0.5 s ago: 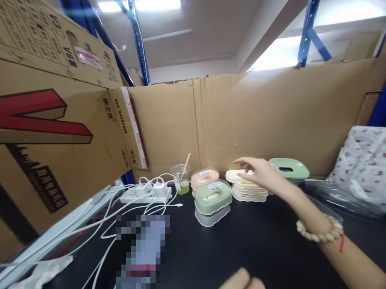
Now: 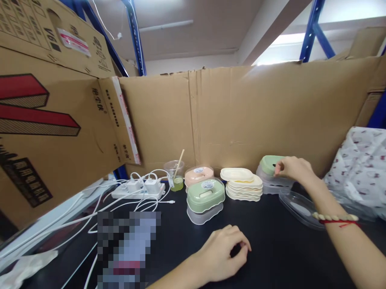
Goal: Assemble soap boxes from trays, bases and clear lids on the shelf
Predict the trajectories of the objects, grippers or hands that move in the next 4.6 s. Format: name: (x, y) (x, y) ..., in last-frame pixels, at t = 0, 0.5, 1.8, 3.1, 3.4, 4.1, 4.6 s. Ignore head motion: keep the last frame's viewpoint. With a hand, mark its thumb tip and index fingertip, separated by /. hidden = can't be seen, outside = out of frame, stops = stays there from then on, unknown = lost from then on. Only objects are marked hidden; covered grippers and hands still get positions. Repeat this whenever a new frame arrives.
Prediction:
green soap box base: (274, 165) (208, 192) (200, 182) (217, 210) (244, 255) (242, 238) (243, 235)
cream soap tray: (236, 174) (236, 174) (215, 164) (217, 206) (243, 257) (238, 232) (239, 233)
clear lid with sticker: (301, 209) (301, 209) (301, 209) (301, 209) (298, 204) (252, 213) (244, 219)
left hand: (243, 250)/(249, 255) (209, 195)/(208, 186) (181, 173)/(189, 168) (212, 200)/(211, 199) (232, 228)/(235, 237) (229, 211)/(238, 217) (233, 216)/(236, 217)
right hand: (275, 174)/(277, 175) (217, 206)/(220, 215) (216, 186)/(217, 185) (251, 178)/(254, 174) (286, 204)/(294, 203) (247, 201)/(250, 198) (240, 205)/(241, 207)

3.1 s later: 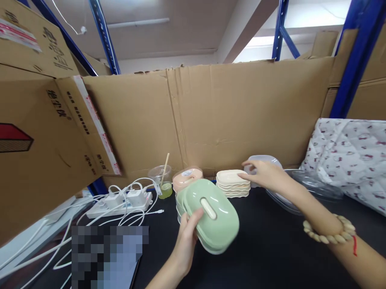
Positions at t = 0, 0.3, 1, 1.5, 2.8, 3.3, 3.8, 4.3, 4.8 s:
green soap box base: (209, 214) (240, 253) (229, 235) (226, 236) (221, 235) (225, 227) (226, 229) (226, 230) (230, 237)
cream soap tray: (209, 209) (239, 256) (229, 232) (228, 234) (225, 229) (225, 223) (227, 226) (227, 226) (231, 233)
clear lid with sticker: (286, 200) (283, 193) (239, 211) (230, 220) (222, 225) (226, 222) (226, 223) (228, 224) (229, 228)
left hand: (201, 206)/(201, 203) (225, 230)/(229, 238) (220, 213)/(231, 217) (225, 219)/(228, 218) (219, 222)/(223, 218) (221, 219)/(221, 211) (220, 219)/(222, 215) (215, 213)/(213, 208) (217, 217)/(221, 218)
right hand: (240, 175)/(242, 170) (274, 196)/(280, 193) (237, 200)/(240, 195) (231, 206)/(233, 206) (229, 217)/(224, 204) (236, 227)/(224, 202) (235, 224)/(224, 204) (236, 220)/(224, 203) (235, 217)/(227, 203)

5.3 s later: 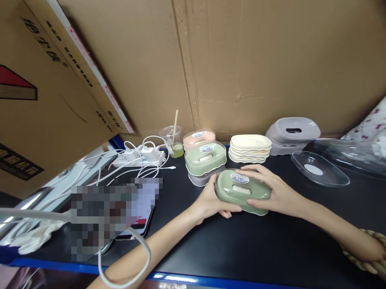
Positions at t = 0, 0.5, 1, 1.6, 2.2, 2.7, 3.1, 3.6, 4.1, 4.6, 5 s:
green soap box base: (243, 193) (245, 190) (245, 191) (247, 192) (244, 194) (253, 199) (217, 141) (203, 146) (199, 147) stops
cream soap tray: (241, 190) (242, 189) (242, 190) (242, 190) (238, 194) (249, 200) (214, 141) (202, 145) stops
clear lid with sticker: (242, 185) (244, 184) (245, 186) (245, 186) (242, 189) (250, 189) (214, 132) (200, 138) stops
gray soap box base: (294, 130) (294, 130) (294, 130) (294, 130) (294, 130) (294, 130) (294, 130) (294, 130) (294, 130) (296, 131) (284, 133)
left hand: (244, 209)/(225, 176) (245, 209)/(222, 182) (242, 210)/(221, 179) (242, 212)/(226, 170) (244, 228)/(240, 181) (249, 217)/(251, 186) (210, 159)/(217, 133) (213, 163)/(208, 139) (215, 179)/(224, 163) (253, 224)/(261, 216) (258, 221)/(236, 171)
right hand: (246, 200)/(235, 173) (248, 204)/(236, 175) (249, 207)/(236, 178) (253, 212)/(237, 178) (251, 214)/(237, 171) (261, 219)/(243, 171) (268, 181)/(266, 153) (265, 177)/(258, 162) (295, 145)/(297, 132) (302, 141)/(297, 139) (289, 148)/(279, 148)

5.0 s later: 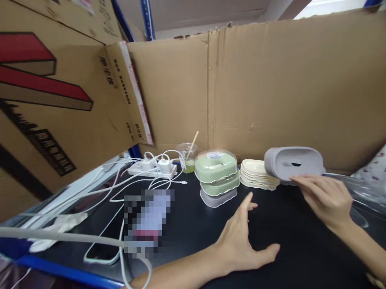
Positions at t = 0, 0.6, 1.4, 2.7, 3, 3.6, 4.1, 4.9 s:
gray soap box base: (294, 164) (265, 188) (257, 208) (261, 218) (260, 222) (258, 219) (259, 224) (260, 224)
cream soap tray: (256, 167) (256, 167) (256, 167) (268, 185) (253, 215) (256, 199) (255, 205) (255, 219)
left hand: (274, 250)/(250, 195) (261, 222)/(236, 188) (256, 209)/(247, 201) (231, 189)/(250, 202) (229, 190)/(243, 198) (237, 195)/(228, 186) (243, 199)/(237, 193) (250, 214)/(239, 201)
right hand: (302, 180)/(292, 178) (270, 206)/(260, 198) (279, 208)/(272, 200) (289, 205)/(285, 213) (288, 221)/(287, 229) (296, 201)/(269, 184) (272, 203)/(256, 196) (269, 199)/(255, 197)

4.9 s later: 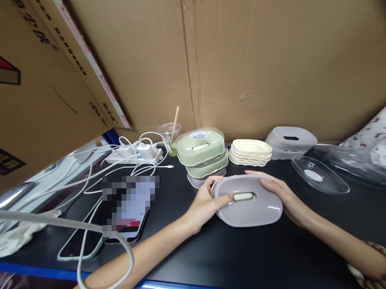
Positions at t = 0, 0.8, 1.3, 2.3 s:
gray soap box base: (249, 201) (246, 201) (245, 201) (254, 221)
cream soap tray: (244, 196) (244, 197) (245, 198) (246, 216)
clear lid with sticker: (318, 175) (318, 175) (322, 170) (261, 218)
left hand: (237, 196)/(227, 182) (234, 183)/(234, 185) (236, 192)/(230, 185) (242, 195)/(241, 196)
right hand: (258, 178)/(244, 176) (251, 185)/(239, 186) (297, 174)/(298, 169) (254, 189)/(248, 183)

